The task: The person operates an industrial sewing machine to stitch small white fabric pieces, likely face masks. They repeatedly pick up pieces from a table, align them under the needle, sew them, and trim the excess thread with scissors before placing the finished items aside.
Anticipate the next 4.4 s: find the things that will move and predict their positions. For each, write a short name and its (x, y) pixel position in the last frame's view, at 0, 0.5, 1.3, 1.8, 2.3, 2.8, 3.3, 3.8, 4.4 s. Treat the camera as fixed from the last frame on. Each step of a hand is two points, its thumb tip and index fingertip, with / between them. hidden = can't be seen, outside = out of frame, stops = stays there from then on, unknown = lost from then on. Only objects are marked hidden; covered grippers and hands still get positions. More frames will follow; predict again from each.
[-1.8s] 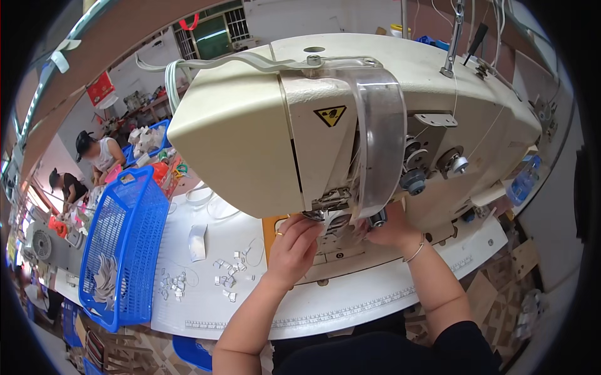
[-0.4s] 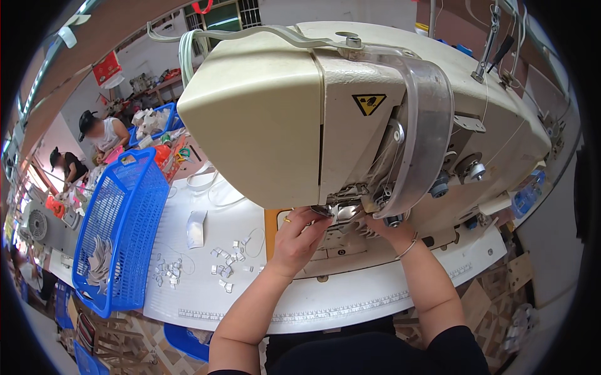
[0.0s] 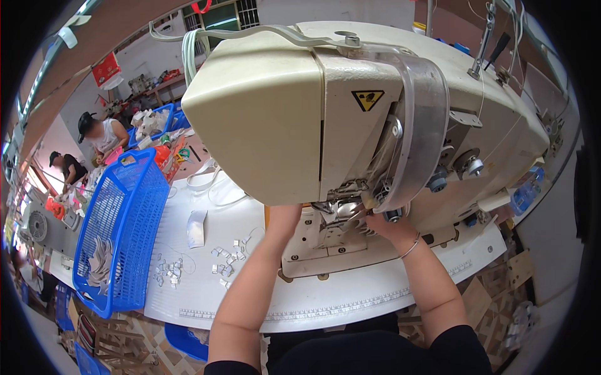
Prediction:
white curved fabric piece: (336, 212) (313, 215) (313, 216) (311, 215) (320, 237) (320, 237) (319, 237) (341, 236) (345, 234)
small metal thread snips: (355, 220) (352, 242) (349, 235) (349, 233) (344, 254) (345, 249) (348, 246) (367, 234) (367, 226)
left hand: (309, 196)/(309, 186) (320, 216)/(310, 204) (317, 213)/(313, 204) (292, 190)/(292, 190) (317, 217)/(317, 210) (316, 215)/(316, 208) (316, 218)/(316, 209) (312, 223)/(320, 217) (319, 222)/(322, 216)
right hand: (363, 212)/(359, 199) (343, 228)/(341, 213) (340, 229)/(335, 209) (344, 228)/(339, 212) (355, 235)/(342, 225) (351, 235)/(341, 223) (352, 234)/(340, 222) (355, 230)/(354, 217) (351, 226)/(352, 219)

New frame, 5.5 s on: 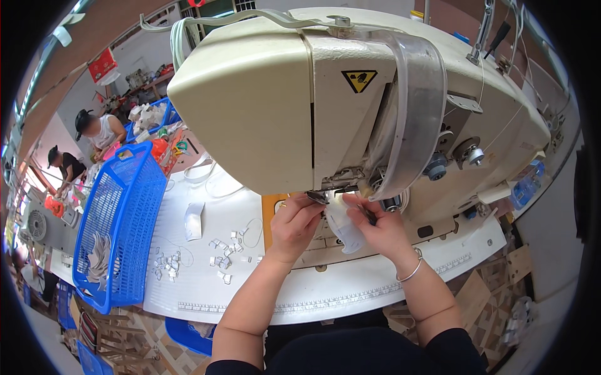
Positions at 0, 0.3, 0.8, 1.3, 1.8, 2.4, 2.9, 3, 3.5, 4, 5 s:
white curved fabric piece: (343, 224) (343, 223) (317, 263) (316, 271) (276, 226) (281, 242) (276, 243) (276, 244) (264, 240) (190, 220) (190, 220)
small metal thread snips: (367, 215) (369, 215) (334, 264) (327, 265) (345, 262) (312, 259) (320, 257) (327, 260) (329, 261) (375, 266) hidden
left hand: (315, 207)/(321, 205) (319, 209)/(323, 205) (302, 265)/(305, 269) (303, 273)/(305, 276) (288, 252)/(289, 247) (296, 266)/(297, 259) (297, 265)/(298, 258) (295, 264)/(296, 257) (269, 252)/(267, 245) (179, 206)/(183, 200) (335, 290)/(336, 273)
right hand: (350, 214)/(346, 197) (353, 215)/(353, 198) (335, 275)/(340, 252) (330, 275)/(335, 261) (340, 270)/(344, 251) (314, 265)/(317, 255) (317, 264)/(324, 253) (321, 265)/(328, 253) (323, 265)/(329, 252) (372, 269)/(377, 259) (363, 178)/(367, 175)

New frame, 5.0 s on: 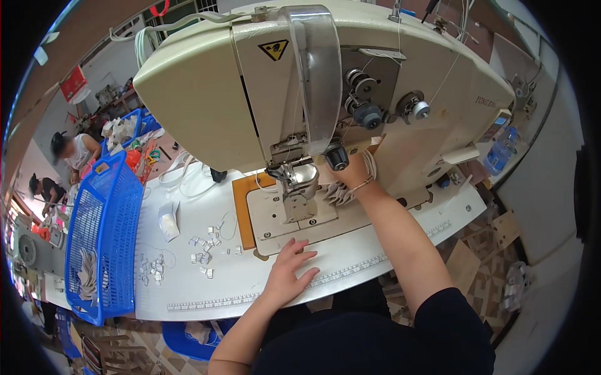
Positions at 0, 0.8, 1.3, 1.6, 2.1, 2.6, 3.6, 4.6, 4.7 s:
white curved fabric piece: hidden (334, 222) (310, 248) (300, 248) (297, 247) (291, 250) (291, 252) (306, 199) (305, 199)
small metal thread snips: hidden (362, 253) (332, 240) (321, 240) (320, 239) hidden hidden (322, 196) (322, 196)
small metal buckle with white loop: hidden hidden hidden (225, 253) (236, 257) (277, 255) (281, 256) hidden hidden
left hand: (315, 271)/(313, 254) (335, 230)/(337, 223) (223, 250)/(223, 247) (230, 255)/(229, 254) (235, 259)/(230, 254) (272, 259)/(264, 253) (276, 253)/(268, 250) (282, 181)/(282, 178) (282, 182)/(282, 178)
right hand: (328, 160)/(332, 157) (346, 247)/(350, 236) (317, 248)/(310, 244) (308, 247)/(300, 240) (305, 247)/(299, 242) (293, 254)/(288, 245) (289, 255)/(289, 247) (321, 226)/(310, 198) (321, 226)/(310, 199)

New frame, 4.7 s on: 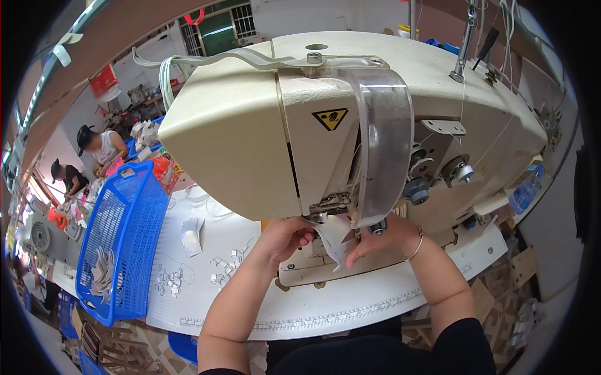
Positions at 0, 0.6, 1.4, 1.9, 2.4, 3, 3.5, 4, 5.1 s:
white curved fabric piece: (334, 238) (334, 235) (334, 234) (332, 234) (331, 234) (325, 226) (327, 224) (329, 222) (305, 224)
small metal thread snips: (351, 236) (350, 235) (349, 234) (347, 237) (342, 240) hidden hidden hidden (347, 255)
left hand: (312, 218)/(313, 214) (311, 220)/(315, 217) (310, 215)/(314, 211) (311, 214)/(313, 206) (311, 214)/(314, 205) (316, 225)/(311, 225) (310, 238)/(322, 230) (314, 235)/(321, 225) (310, 229)/(310, 221)
right hand: (347, 267)/(338, 237) (341, 263)/(337, 233) (340, 260)/(339, 231) (331, 263)/(333, 216) (323, 262)/(333, 212) (358, 230)/(348, 225) (355, 230)/(335, 220) (359, 224)/(337, 209) (339, 241)/(334, 224)

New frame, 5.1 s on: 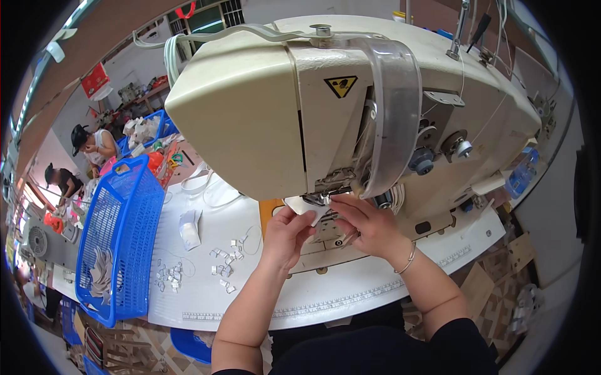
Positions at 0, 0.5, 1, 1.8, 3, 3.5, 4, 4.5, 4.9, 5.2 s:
white curved fabric piece: (306, 208) (306, 208) (305, 207) (318, 222) (317, 221) (330, 223) (333, 226) (334, 225) (337, 221) (324, 237)
small metal thread snips: (349, 238) (350, 234) (350, 232) (348, 239) (341, 230) (352, 224) (351, 220) (352, 219) (370, 211) (346, 231)
left hand: (312, 213)/(311, 205) (313, 211)/(312, 201) (313, 210)/(312, 200) (312, 214)/(309, 206) (313, 209)/(312, 204) (323, 232)/(310, 211) (321, 222)/(312, 209) (321, 219)/(313, 207) (323, 221)/(313, 207) (317, 242)/(314, 224)
right hand: (341, 224)/(335, 207) (336, 222)/(334, 205) (337, 222)/(332, 203) (349, 229)/(335, 212) (345, 222)/(332, 208) (348, 224)/(340, 211) (343, 224)/(338, 208) (345, 219)/(340, 205) (361, 214)/(362, 195) (344, 242)/(346, 216)

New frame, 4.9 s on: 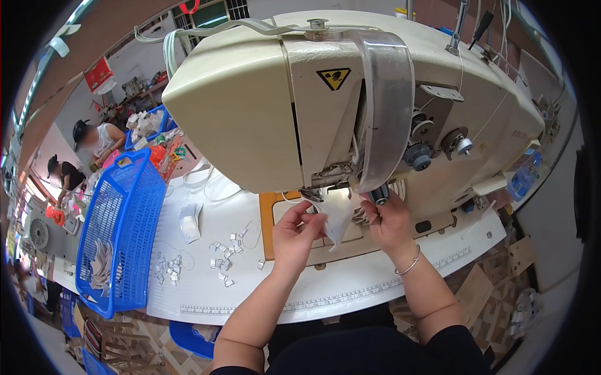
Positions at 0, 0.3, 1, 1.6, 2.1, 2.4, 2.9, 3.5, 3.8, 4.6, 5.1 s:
white curved fabric piece: (335, 217) (321, 233) (306, 258) (280, 254) (270, 255) (268, 254) (290, 263) (294, 266) (273, 252) (192, 220) (227, 207)
small metal thread snips: (368, 208) (343, 228) (321, 246) (335, 253) (312, 260) (310, 259) (306, 253) (308, 252) (338, 251) (358, 212) (354, 202)
small metal buckle with white loop: hidden (308, 216) (298, 244) hidden hidden hidden (286, 248) (289, 251) (266, 236) hidden hidden
left hand: (321, 217)/(312, 203) (315, 238)/(312, 220) (304, 265)/(303, 245) (296, 268)/(298, 262) (295, 272)/(309, 271) (295, 272)/(307, 272) (288, 262)/(279, 246) (292, 264)/(283, 247) (259, 247)/(253, 236) (184, 203)/(178, 203) (311, 263)/(309, 250)
right hand: (360, 210)/(361, 192) (341, 238)/(344, 212) (323, 255)/(323, 241) (339, 261)/(339, 244) (321, 267)/(323, 256) (320, 265)/(323, 254) (315, 262)/(319, 249) (314, 261)/(317, 248) (328, 254)/(331, 243) (366, 215)/(366, 208) (355, 209)/(356, 200)

